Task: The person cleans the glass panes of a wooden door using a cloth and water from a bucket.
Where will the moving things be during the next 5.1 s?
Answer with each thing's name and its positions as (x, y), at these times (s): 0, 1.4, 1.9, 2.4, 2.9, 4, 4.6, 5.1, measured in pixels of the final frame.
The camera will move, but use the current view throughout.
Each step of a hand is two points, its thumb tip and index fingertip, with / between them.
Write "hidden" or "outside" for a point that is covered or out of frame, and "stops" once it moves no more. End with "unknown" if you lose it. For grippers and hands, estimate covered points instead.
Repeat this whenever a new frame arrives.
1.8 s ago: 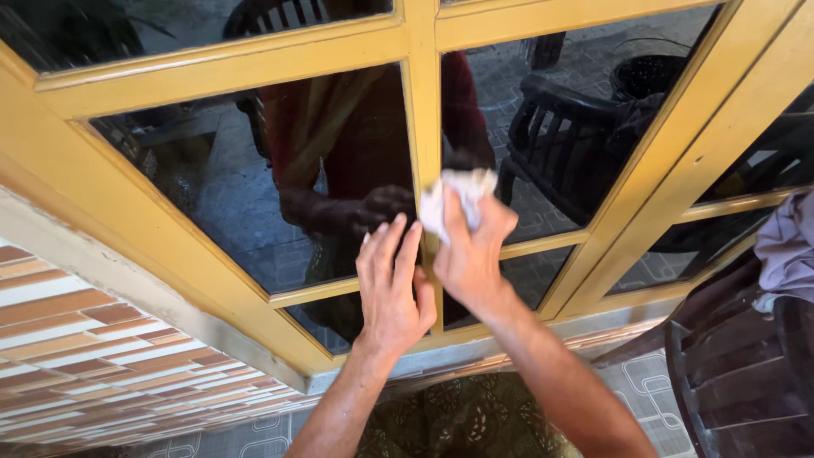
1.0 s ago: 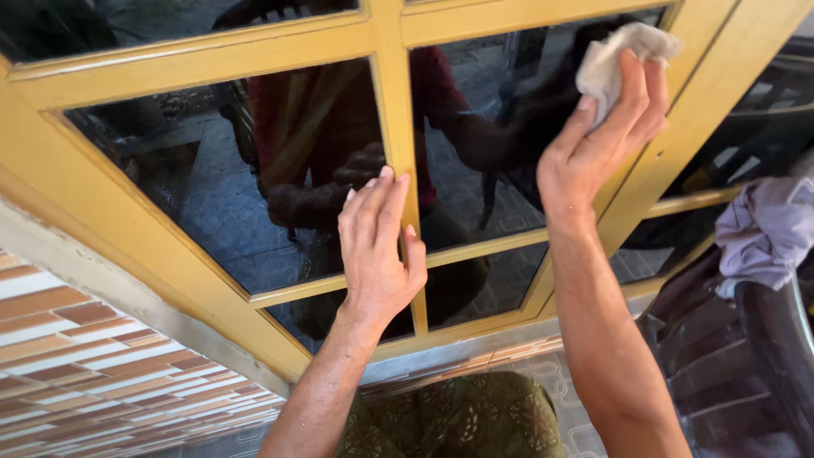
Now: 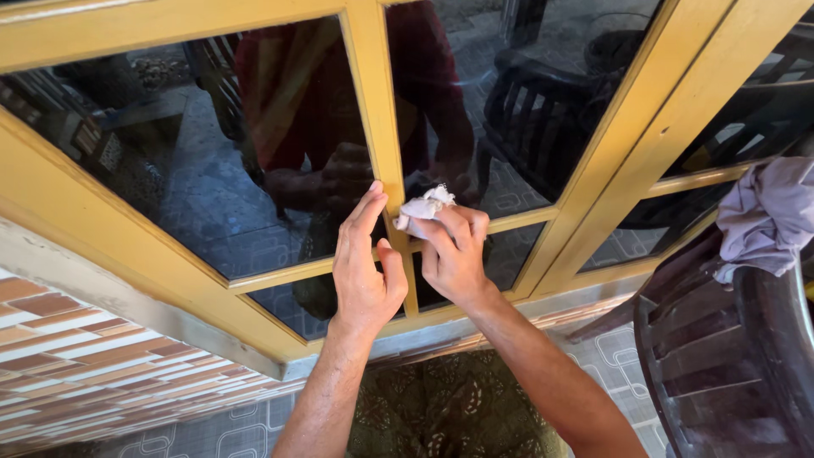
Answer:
small white cloth: (425, 210) (498, 235) (566, 173) (514, 179) (625, 28) (449, 181) (421, 88) (320, 228)
left hand: (376, 247)/(377, 197) (416, 295)/(425, 250) (455, 274)/(468, 233) (447, 254)/(458, 214) (436, 237)/(448, 199) (420, 243)/(425, 205) (385, 262)/(390, 219) (286, 279)/(265, 247)
right hand: (429, 229)/(412, 217) (507, 253)/(494, 231) (554, 198)/(572, 167) (490, 207)/(506, 180) (576, 61)/(637, 10) (444, 210)/(430, 195) (435, 131)/(423, 95) (321, 266)/(297, 245)

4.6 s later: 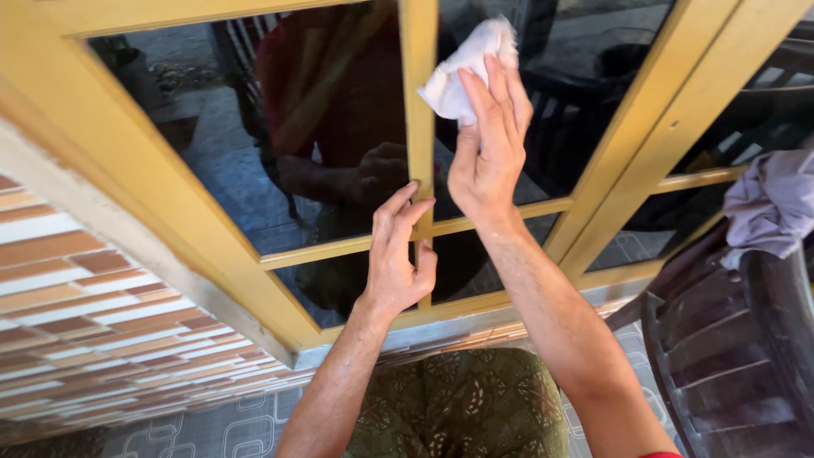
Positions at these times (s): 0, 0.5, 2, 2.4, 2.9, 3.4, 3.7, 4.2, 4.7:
small white cloth: (468, 70) (354, 211) (133, 95) (42, 117) (194, 253) (248, 275) (304, 258) (198, 283) (311, 268)
left hand: (420, 244)/(428, 200) (323, 257)/(307, 222) (208, 299)/(160, 255) (187, 309)/(141, 266) (177, 317)/(122, 279) (201, 325)/(160, 283) (209, 328)/(168, 285) (201, 327)/(160, 290) (293, 313)/(279, 276)
right hand: (477, 114)/(471, 76) (353, 250)/(332, 226) (171, 139)/(88, 100) (85, 158)/outside (193, 288)/(165, 278) (266, 295)/(243, 288) (323, 281)/(300, 269) (213, 321)/(190, 296) (332, 284)/(308, 273)

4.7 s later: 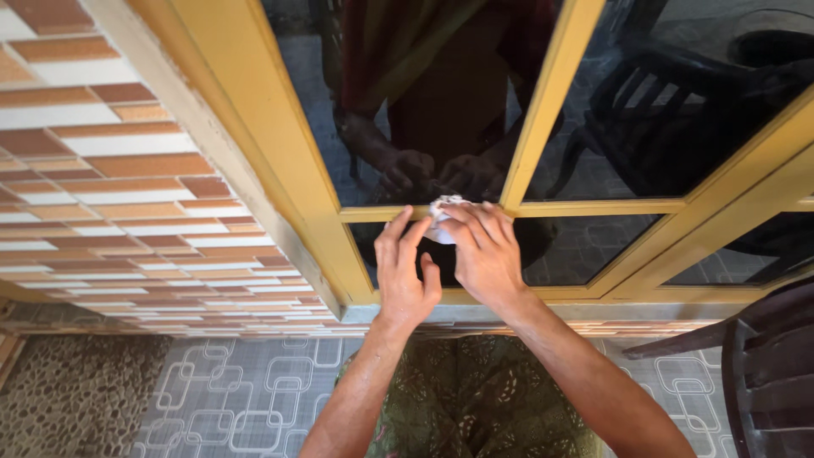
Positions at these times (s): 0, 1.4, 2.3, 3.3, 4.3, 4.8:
small white cloth: (448, 218) (425, 179) (448, 35) outside (367, 175) (457, 116)
left hand: (423, 257)/(424, 219) (419, 232)/(401, 192) (417, 205)/(408, 159) (413, 210)/(408, 160) (366, 234)/(343, 197) (389, 244)/(375, 203)
right hand: (462, 238)/(447, 222) (421, 215)/(404, 191) (423, 90)/(423, 27) (510, 63)/outside (373, 219)/(345, 185) (468, 153)/(455, 116)

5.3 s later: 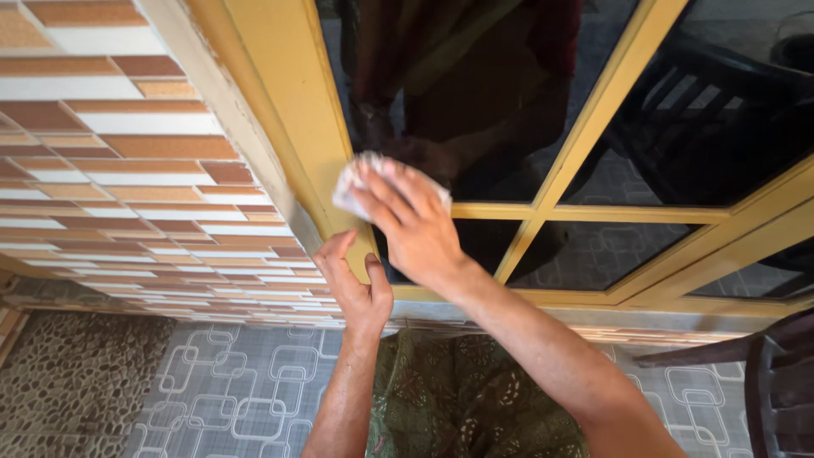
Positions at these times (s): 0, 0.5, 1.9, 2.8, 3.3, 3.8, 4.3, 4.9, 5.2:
small white cloth: (382, 187) (388, 229) (398, 210) (492, 236) (481, 285) (497, 239) (461, 268) (471, 280) (438, 279)
left hand: (368, 259)/(352, 231) (382, 263)/(363, 231) (411, 232)/(388, 200) (492, 249)/(494, 235) (479, 294)/(485, 285) (494, 264)/(498, 246) (457, 279)/(458, 268) (463, 294)/(470, 279) (432, 292)/(436, 278)
right hand: (388, 220)/(358, 186) (387, 258)/(377, 234) (406, 239)/(405, 213) (502, 265)/(502, 244) (489, 303)/(485, 292) (494, 278)/(499, 253) (460, 299)/(461, 277) (461, 316)/(467, 287) (433, 314)/(434, 288)

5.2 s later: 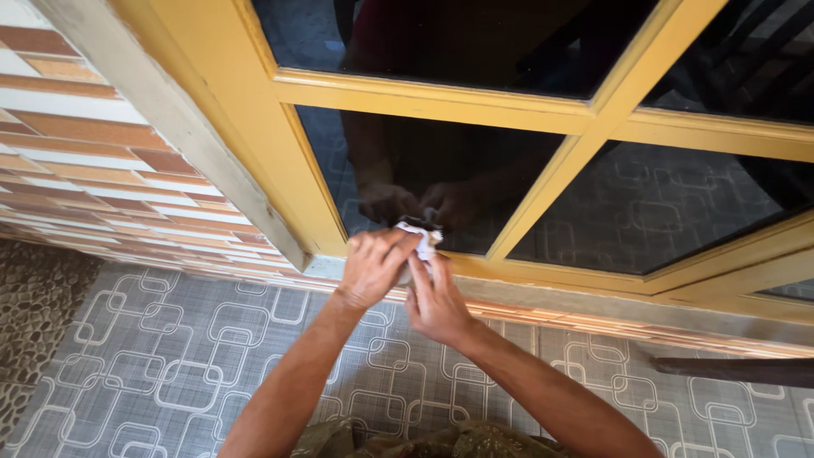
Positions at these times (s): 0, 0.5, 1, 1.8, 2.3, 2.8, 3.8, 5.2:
small white cloth: (421, 239) (364, 230) (280, 122) (340, 230) (430, 244) (434, 248) (507, 173) (616, 147)
left hand: (409, 257)/(418, 236) (349, 247)/(358, 229) (272, 159)/(256, 126) (328, 244)/(330, 230) (422, 261)/(424, 245) (430, 268)/(438, 248) (491, 200)/(509, 173) (569, 192)/(612, 173)
right hand: (410, 291)/(414, 252) (359, 292)/(357, 246) (316, 230)/(283, 156) (354, 286)/(335, 244) (443, 289)/(422, 260) (433, 299)/(435, 261) (496, 260)/(526, 185) (579, 189)/(627, 157)

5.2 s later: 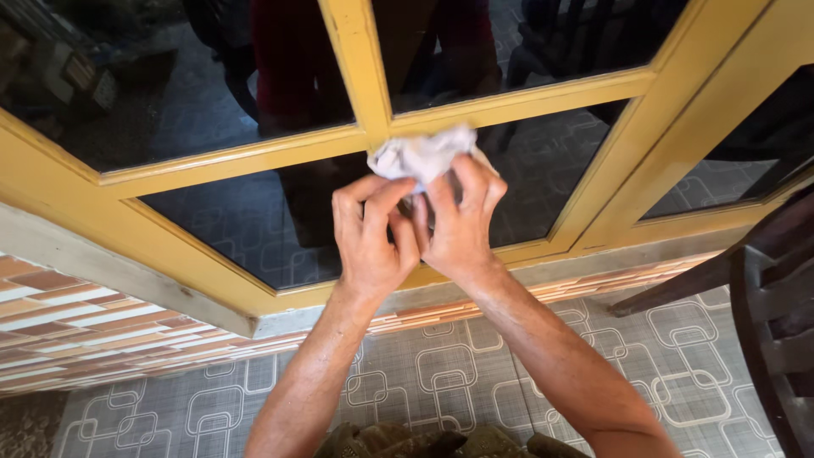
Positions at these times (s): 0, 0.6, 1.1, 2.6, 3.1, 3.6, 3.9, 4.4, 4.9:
small white cloth: (426, 155) (492, 150) (456, 152) (447, 152) (419, 178) (428, 244) (447, 257) (515, 250) (479, 187)
left hand: (397, 204)/(408, 182) (407, 224)/(422, 191) (414, 214)/(427, 185) (380, 215)/(386, 176) (361, 227)/(363, 197) (382, 231)/(393, 224) (410, 228)/(422, 222) (444, 236)/(463, 221) (458, 235)/(478, 214)
right hand: (420, 196)/(430, 162) (491, 192)/(495, 149) (449, 199)/(438, 167) (433, 192)/(433, 160) (419, 199)/(412, 181) (431, 257)/(423, 254) (437, 274)/(426, 269) (518, 263)/(510, 256) (473, 216)/(472, 206)

